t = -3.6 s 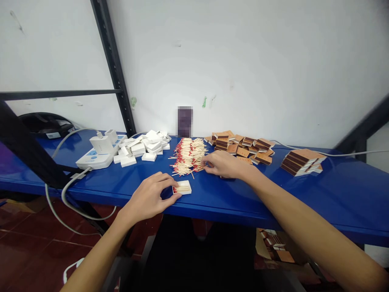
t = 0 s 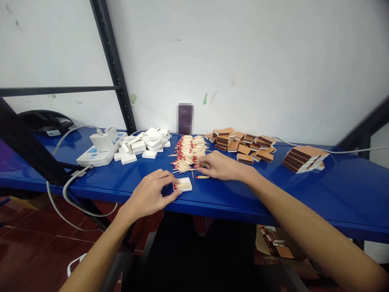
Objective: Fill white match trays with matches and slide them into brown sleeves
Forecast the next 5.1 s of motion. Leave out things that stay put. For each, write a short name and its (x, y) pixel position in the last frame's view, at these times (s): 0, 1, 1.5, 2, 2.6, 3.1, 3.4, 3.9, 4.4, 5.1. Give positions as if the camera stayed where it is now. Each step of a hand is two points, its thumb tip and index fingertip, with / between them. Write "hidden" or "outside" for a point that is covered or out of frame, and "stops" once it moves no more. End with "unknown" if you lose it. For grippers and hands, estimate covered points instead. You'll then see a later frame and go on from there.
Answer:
left hand: (181, 190)/(179, 185) (181, 190)/(180, 186) (181, 190)/(179, 187) (181, 190)/(179, 187) (187, 172)/(186, 167) (184, 168)/(186, 168) (184, 168)/(186, 168) (191, 168)/(191, 168) (194, 171)/(192, 173) (173, 173)/(172, 175)
right hand: (199, 169)/(200, 173) (198, 177)/(201, 176) (196, 172)/(192, 174) (192, 173)/(192, 174) (191, 172)/(192, 171) (194, 172)/(194, 174) (201, 173)/(202, 174) (208, 173)/(208, 174) (210, 172)/(210, 173) (194, 171)/(195, 174)

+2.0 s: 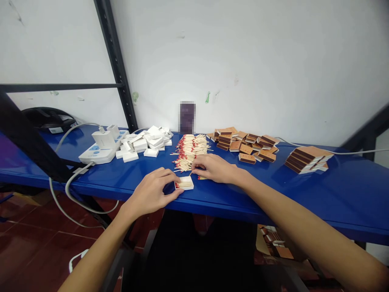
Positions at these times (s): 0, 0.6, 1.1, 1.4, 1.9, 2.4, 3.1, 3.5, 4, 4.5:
left hand: (182, 189)/(181, 186) (189, 171)/(187, 166) (186, 167)/(187, 167) (186, 167)/(187, 167) (193, 167)/(193, 167) (196, 170)/(193, 172) (174, 172)/(173, 174) (175, 175)/(172, 176) (179, 167)/(176, 173) (178, 178)/(176, 183)
right hand: (193, 172)/(193, 172) (193, 171)/(193, 170) (195, 171)/(196, 173) (203, 172)/(203, 173) (210, 172)/(210, 173) (212, 171)/(211, 173) (195, 170)/(196, 173) (212, 167)/(214, 170) (209, 171)/(208, 171) (215, 173)/(214, 176)

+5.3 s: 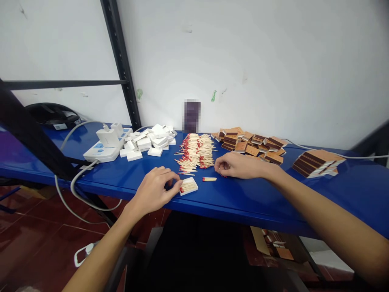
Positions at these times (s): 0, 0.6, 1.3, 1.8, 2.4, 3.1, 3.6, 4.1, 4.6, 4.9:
left hand: (182, 181)/(179, 186) (181, 182)/(178, 187) (188, 197)/(185, 181) (185, 192)/(186, 181) (185, 192)/(186, 181) (184, 192)/(185, 182) (181, 188)/(183, 177) stops
right hand: (223, 172)/(220, 175) (223, 171)/(222, 172) (210, 175)/(211, 177) (210, 173)/(211, 176) (216, 171)/(216, 173) (210, 183)/(212, 185) (214, 174)/(212, 175) (213, 176)/(211, 178) (209, 177)/(212, 179) (210, 178)/(210, 179)

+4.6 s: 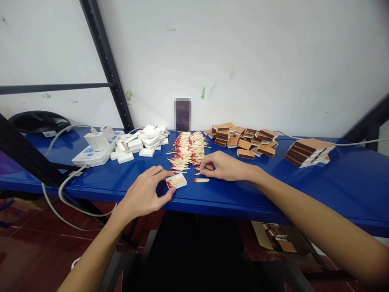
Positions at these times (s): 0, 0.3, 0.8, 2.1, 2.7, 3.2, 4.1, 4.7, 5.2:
right hand: (202, 174)/(205, 176) (202, 175)/(203, 177) (201, 172)/(203, 175) (205, 165)/(204, 167) (201, 181)/(201, 175) (206, 181)/(206, 178) (205, 180)/(203, 176) (202, 180)/(199, 171) (203, 181)/(200, 173)

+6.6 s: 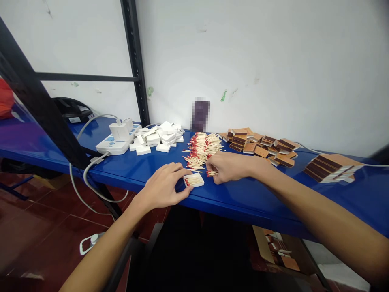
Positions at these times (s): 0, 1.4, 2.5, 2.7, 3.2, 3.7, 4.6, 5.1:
small bunch of red-tipped matches: (211, 173) (192, 179) (193, 181) (194, 180) (194, 180) hidden hidden hidden
left hand: (191, 186)/(192, 175) (191, 188)/(190, 179) (191, 187)/(193, 180) (191, 187)/(192, 180) (191, 187)/(189, 182) (188, 190)/(187, 184) (192, 193)/(190, 173) (193, 194)/(192, 174)
right hand: (217, 181)/(218, 176) (199, 182)/(195, 182) (200, 181)/(199, 184) (200, 182)/(199, 183) (208, 157)/(213, 162) (197, 171)/(195, 176) (208, 170)/(208, 172) (200, 169)/(200, 172)

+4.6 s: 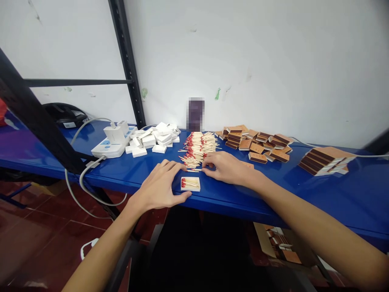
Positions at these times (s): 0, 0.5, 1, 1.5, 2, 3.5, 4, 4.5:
right hand: (205, 169)/(205, 171) (196, 169)/(196, 172) (197, 169)/(192, 172) (199, 167)/(194, 168) (197, 167)/(197, 170) (197, 169)/(190, 171) (198, 169)/(187, 169) (197, 170)/(185, 170)

